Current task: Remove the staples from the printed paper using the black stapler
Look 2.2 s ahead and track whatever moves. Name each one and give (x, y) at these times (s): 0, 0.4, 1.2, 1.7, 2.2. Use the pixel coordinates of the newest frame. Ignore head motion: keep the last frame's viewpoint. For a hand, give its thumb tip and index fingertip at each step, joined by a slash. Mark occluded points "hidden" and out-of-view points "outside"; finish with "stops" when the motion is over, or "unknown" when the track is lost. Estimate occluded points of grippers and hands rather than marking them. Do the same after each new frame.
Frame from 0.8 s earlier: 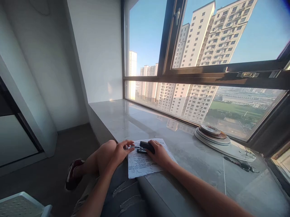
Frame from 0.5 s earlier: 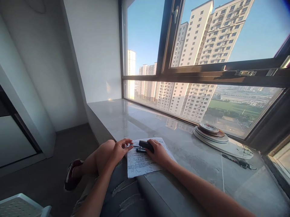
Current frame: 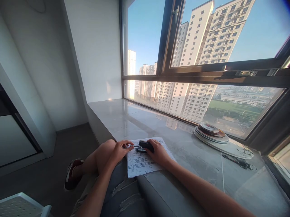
black stapler: (145, 147) (145, 147) (145, 147) (140, 154) (146, 151)
left hand: (134, 147)/(134, 145) (134, 147)/(134, 146) (133, 147)/(134, 146) (135, 157)/(137, 147) (130, 145)/(131, 143)
right hand: (147, 149)/(147, 146) (146, 149)/(147, 146) (147, 149)/(147, 146) (143, 158)/(141, 152) (147, 155)/(149, 150)

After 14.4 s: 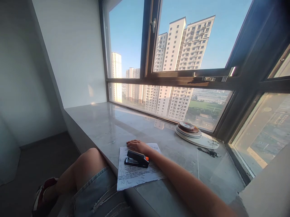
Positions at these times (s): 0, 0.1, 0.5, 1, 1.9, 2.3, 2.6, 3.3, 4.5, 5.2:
black stapler: (137, 159) (137, 159) (137, 159) (137, 159) (137, 159) (137, 159) (135, 161) (134, 157) (153, 143) (147, 146)
printed paper: (140, 167) (140, 167) (140, 167) (140, 167) (140, 167) (140, 168) (140, 168) (131, 166) (125, 162) (125, 160)
right hand: (129, 149)/(126, 148) (129, 149)/(126, 148) (129, 149)/(126, 147) (132, 147)/(129, 146) (132, 146)/(129, 146) (128, 150)/(125, 152) (133, 157)/(124, 157) (135, 160)/(125, 152) (152, 146)/(146, 141) (138, 138)/(141, 146)

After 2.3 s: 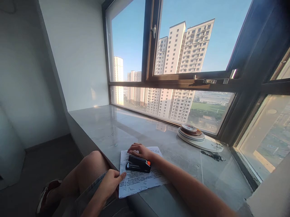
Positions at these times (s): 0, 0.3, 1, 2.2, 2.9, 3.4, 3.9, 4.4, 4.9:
black stapler: (139, 164) (137, 165) (137, 161) (156, 146) (149, 149) stops
printed paper: (142, 172) (142, 172) (134, 170) (127, 165) (127, 164) stops
left hand: (129, 172)/(126, 184) (128, 170)/(122, 182) (117, 170)/(119, 171) (108, 167)/(111, 160) stops
right hand: (130, 153)/(128, 155) (135, 161)/(126, 160) (137, 163)/(128, 155) (155, 149)/(148, 144) (140, 141)/(143, 149) (143, 142)/(146, 148) stops

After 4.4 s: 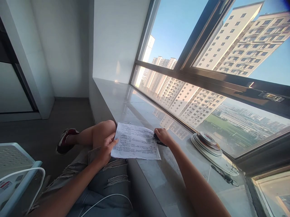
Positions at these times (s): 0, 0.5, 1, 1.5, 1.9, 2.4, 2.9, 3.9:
black stapler: (159, 139) (159, 139) (157, 137) (164, 138) (163, 126) (140, 136) (144, 137) (142, 132)
printed paper: (135, 142) (135, 142) (136, 141) (138, 143) (142, 144) (144, 147) (147, 148) (147, 148)
left hand: (121, 138)/(123, 132) (121, 138)/(123, 132) (121, 138)/(124, 132) (122, 138)/(124, 134) (125, 138)/(127, 135) (126, 140)/(126, 133) (132, 127)/(135, 127) (129, 128)/(130, 125)
right hand: (155, 130)/(156, 137) (155, 130)/(157, 137) (152, 133)/(155, 139) (160, 139)/(162, 137) (161, 127)/(164, 130) (141, 137)/(143, 138) (151, 130)/(149, 135) (145, 136)/(141, 130)

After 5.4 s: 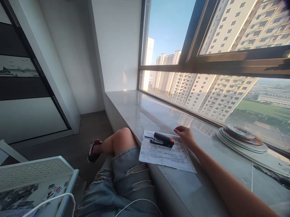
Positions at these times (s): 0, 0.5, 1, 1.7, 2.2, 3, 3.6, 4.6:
black stapler: (163, 140) (163, 140) (163, 140) (163, 140) (159, 139) (158, 138) (158, 138) (170, 145)
right hand: (174, 130)/(175, 131) (172, 132)/(172, 131) (175, 128)/(174, 130) (172, 129)/(169, 130) (158, 140)/(157, 136) (159, 139)/(159, 136) (159, 140)/(159, 136) (177, 152)/(166, 141)

